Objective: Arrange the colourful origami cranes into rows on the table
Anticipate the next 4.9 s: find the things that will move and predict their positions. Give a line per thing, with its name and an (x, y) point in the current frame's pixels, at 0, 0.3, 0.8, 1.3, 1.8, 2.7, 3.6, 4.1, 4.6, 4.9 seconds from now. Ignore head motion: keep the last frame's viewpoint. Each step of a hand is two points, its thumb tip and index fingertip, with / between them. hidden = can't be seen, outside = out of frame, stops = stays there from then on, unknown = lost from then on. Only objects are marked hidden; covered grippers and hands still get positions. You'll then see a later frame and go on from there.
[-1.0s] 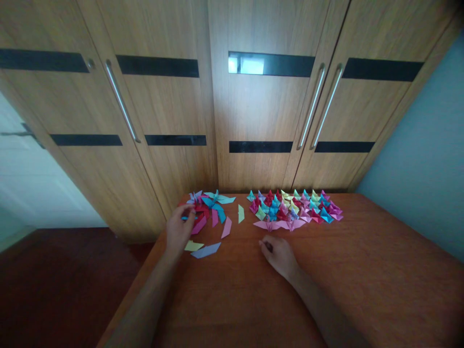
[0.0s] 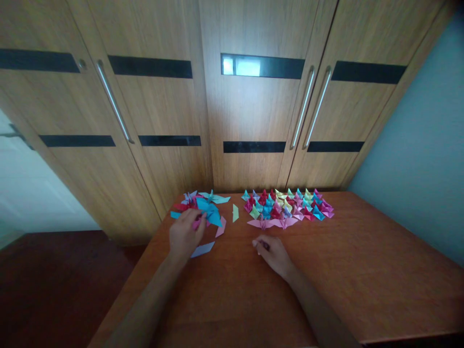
blue origami crane: (209, 212) (252, 239) (252, 244) (251, 249) (253, 242) (250, 235) (302, 223) stops
left hand: (205, 217)/(205, 216) (251, 244)/(253, 244) (244, 241)/(246, 236) (249, 253)/(249, 259) (241, 244)/(243, 249) (242, 237)/(242, 248) (248, 241)/(251, 256) stops
right hand: (255, 242)/(257, 251) (259, 244)/(255, 252) (257, 244)/(258, 253) (257, 252)/(257, 262) (272, 240)/(274, 252) (258, 242)/(258, 245) (311, 231)/(311, 230) (312, 228)/(314, 230) (308, 227)/(310, 230) (307, 227)/(310, 231)

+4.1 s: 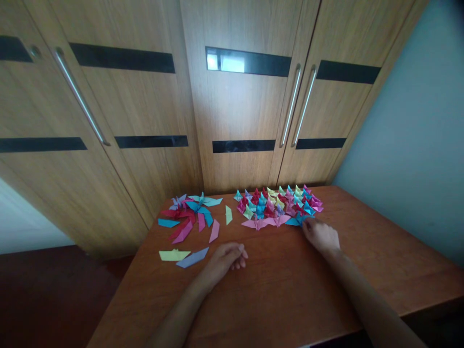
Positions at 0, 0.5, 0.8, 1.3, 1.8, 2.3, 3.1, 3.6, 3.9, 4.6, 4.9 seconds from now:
red origami crane: (178, 214) (178, 214) (178, 214) (178, 214) (178, 214) (182, 214) (247, 243) (250, 245) (246, 249) (249, 243) (248, 238)
left hand: (244, 245)/(248, 259) (245, 246)/(248, 259) (245, 246)/(248, 259) (244, 246)/(247, 258) (201, 226)/(202, 228) (183, 213)/(177, 217) (240, 247)/(239, 251) (240, 247)/(241, 237) (242, 251)/(244, 250) (237, 243)/(235, 252) (235, 239)/(233, 250)
right hand: (305, 224)/(306, 227) (301, 224)/(303, 226) (301, 224)/(303, 228) (292, 226)/(293, 230) (249, 248)/(253, 259) (249, 248)/(254, 258) (258, 239)/(254, 249) (254, 240)/(252, 246) (250, 248)/(249, 249) (264, 237)/(264, 243) (267, 230)/(266, 238)

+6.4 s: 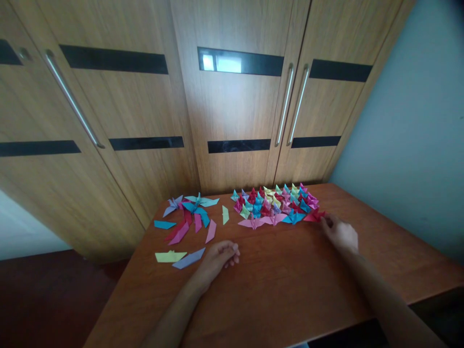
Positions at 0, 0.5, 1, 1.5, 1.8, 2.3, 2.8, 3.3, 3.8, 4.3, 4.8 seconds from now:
blue origami crane: (193, 208) (193, 208) (193, 208) (193, 208) (193, 208) (193, 208) (193, 208) (193, 208) (196, 210) (212, 214) (245, 247)
left hand: (239, 245)/(240, 256) (239, 245)/(239, 255) (239, 244)/(240, 256) (239, 245)/(240, 256) (240, 245)/(240, 256) (240, 245)/(240, 256) (240, 246)/(240, 256) (202, 218)/(204, 219) (196, 210)/(191, 213) (209, 218)/(206, 221) (239, 249)/(239, 250)
right hand: (322, 219)/(324, 220) (319, 218)/(322, 220) (318, 218)/(322, 220) (321, 218)/(324, 220) (323, 221)/(326, 222) (316, 217)/(320, 220) (324, 213)/(321, 218) (255, 240)/(259, 251) (255, 242)/(260, 253) (254, 243)/(258, 252) (252, 244)/(249, 250)

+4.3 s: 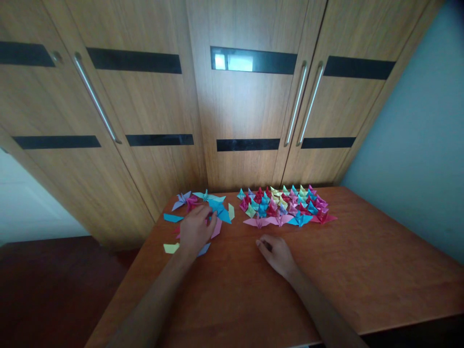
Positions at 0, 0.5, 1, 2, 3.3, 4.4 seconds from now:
blue origami crane: (218, 210) (249, 244) (251, 246) (251, 241) (320, 221) (320, 226)
left hand: (215, 213)/(213, 216) (244, 246)/(243, 247) (242, 243)/(242, 237) (240, 241)/(239, 249) (250, 253)/(249, 258) (248, 253)/(249, 258)
right hand: (259, 241)/(262, 251) (257, 242)/(253, 248) (256, 244)/(254, 248) (272, 234)/(272, 242) (326, 226)/(329, 227) (324, 230)/(328, 234)

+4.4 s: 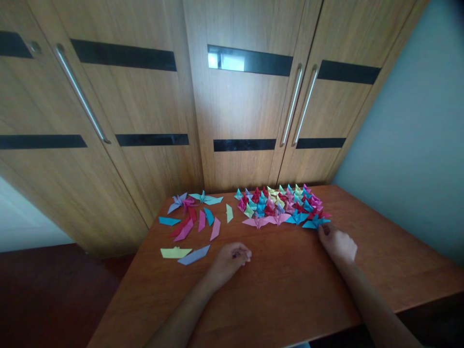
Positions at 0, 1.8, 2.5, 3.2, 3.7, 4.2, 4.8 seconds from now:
magenta origami crane: (188, 203) hidden (246, 224) (254, 253) (256, 249) (257, 246) (248, 234)
right hand: (320, 227)/(323, 231) (257, 240)/(260, 250) (274, 230)/(262, 234) (260, 249)/(258, 250) (268, 245)/(267, 251) (275, 239)/(277, 250) (268, 232)/(271, 244)

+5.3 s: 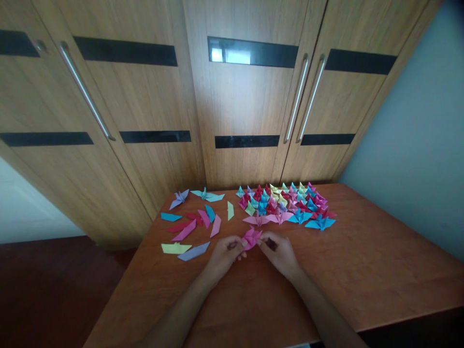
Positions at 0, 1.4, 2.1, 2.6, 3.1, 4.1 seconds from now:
magenta origami crane: (252, 238) (298, 225) stops
mint green origami crane: (204, 194) (204, 194) (204, 194) (204, 194) (205, 194) (250, 231)
left hand: (247, 241)/(247, 251) (245, 240)/(249, 253) (246, 242)/(250, 254) (227, 224)/(229, 228) (212, 201)/(210, 194) (249, 255)/(259, 237)
right hand: (259, 241)/(259, 245) (302, 230)/(304, 229) (288, 229)/(287, 227) (253, 243)/(251, 246) (253, 242)/(252, 246) (259, 231)/(255, 234)

